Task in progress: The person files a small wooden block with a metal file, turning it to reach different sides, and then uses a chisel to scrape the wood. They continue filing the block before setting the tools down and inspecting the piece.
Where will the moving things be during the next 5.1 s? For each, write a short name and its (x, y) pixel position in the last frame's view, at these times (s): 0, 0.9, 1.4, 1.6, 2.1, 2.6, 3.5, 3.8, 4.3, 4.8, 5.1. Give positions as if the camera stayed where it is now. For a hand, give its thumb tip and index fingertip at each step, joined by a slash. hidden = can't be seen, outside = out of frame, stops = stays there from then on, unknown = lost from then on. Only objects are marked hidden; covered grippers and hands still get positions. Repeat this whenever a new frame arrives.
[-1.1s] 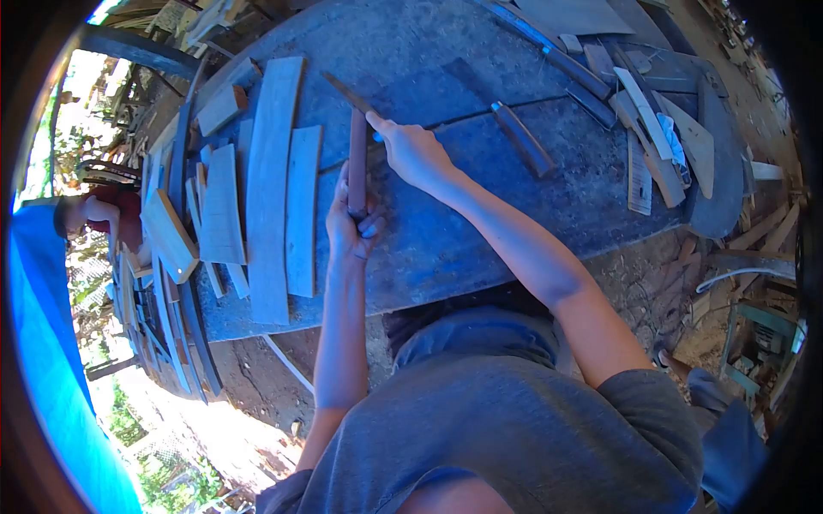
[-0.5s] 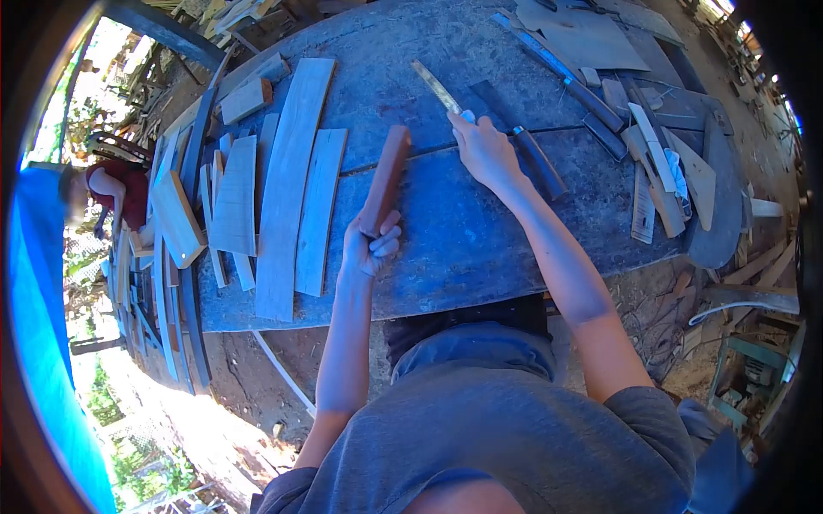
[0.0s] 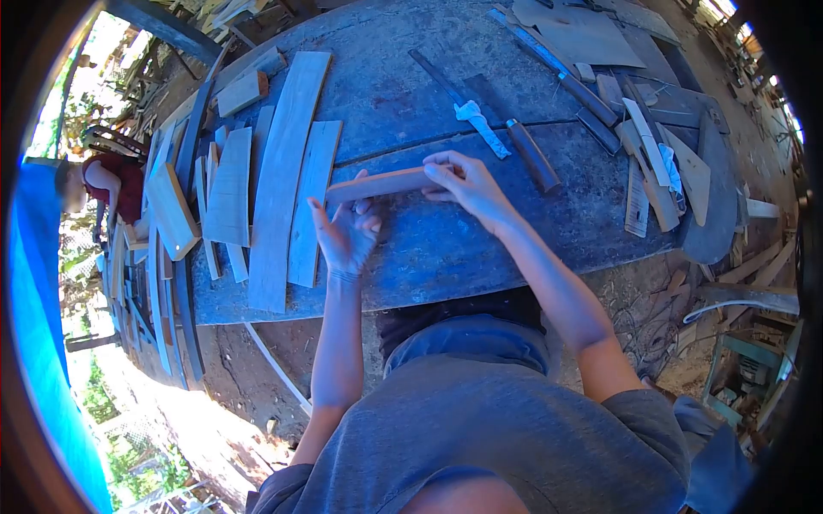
small reddish-brown wooden block: (386, 184) (394, 170) (396, 135) (384, 139) (384, 121) (383, 124) (382, 127) (385, 120) (381, 125) (385, 121) (387, 121)
short dark chisel blade: (598, 131) (598, 131) (598, 131) (586, 127) (379, 141) hidden hidden (395, 72) (385, 98) (374, 126) (368, 144)
left hand: (328, 192)/(369, 175) (381, 172)/(406, 171) (391, 154)/(379, 137) (380, 157)/(361, 139) (382, 156)/(364, 141) stops
right hand: (426, 173)/(422, 167) (424, 220)/(423, 185) (591, 139)/(599, 122) (592, 140)/(600, 122) (402, 155)/(388, 126) (383, 116)/(369, 97) (393, 101)/(389, 77) (401, 89)/(402, 71) (383, 126)/(376, 106) (381, 150)/(364, 130) (380, 147)/(368, 129)

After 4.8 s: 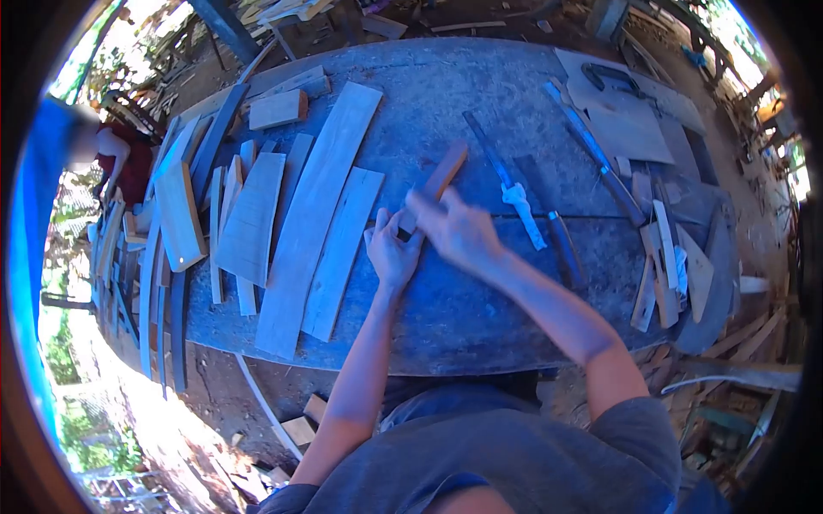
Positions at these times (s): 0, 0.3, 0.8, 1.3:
short dark chisel blade: (432, 202) (423, 220) (437, 210) (451, 199)
right hand: (428, 222)/(415, 197) (428, 220)/(419, 197) (452, 164)/(447, 146) (451, 218)/(438, 172)

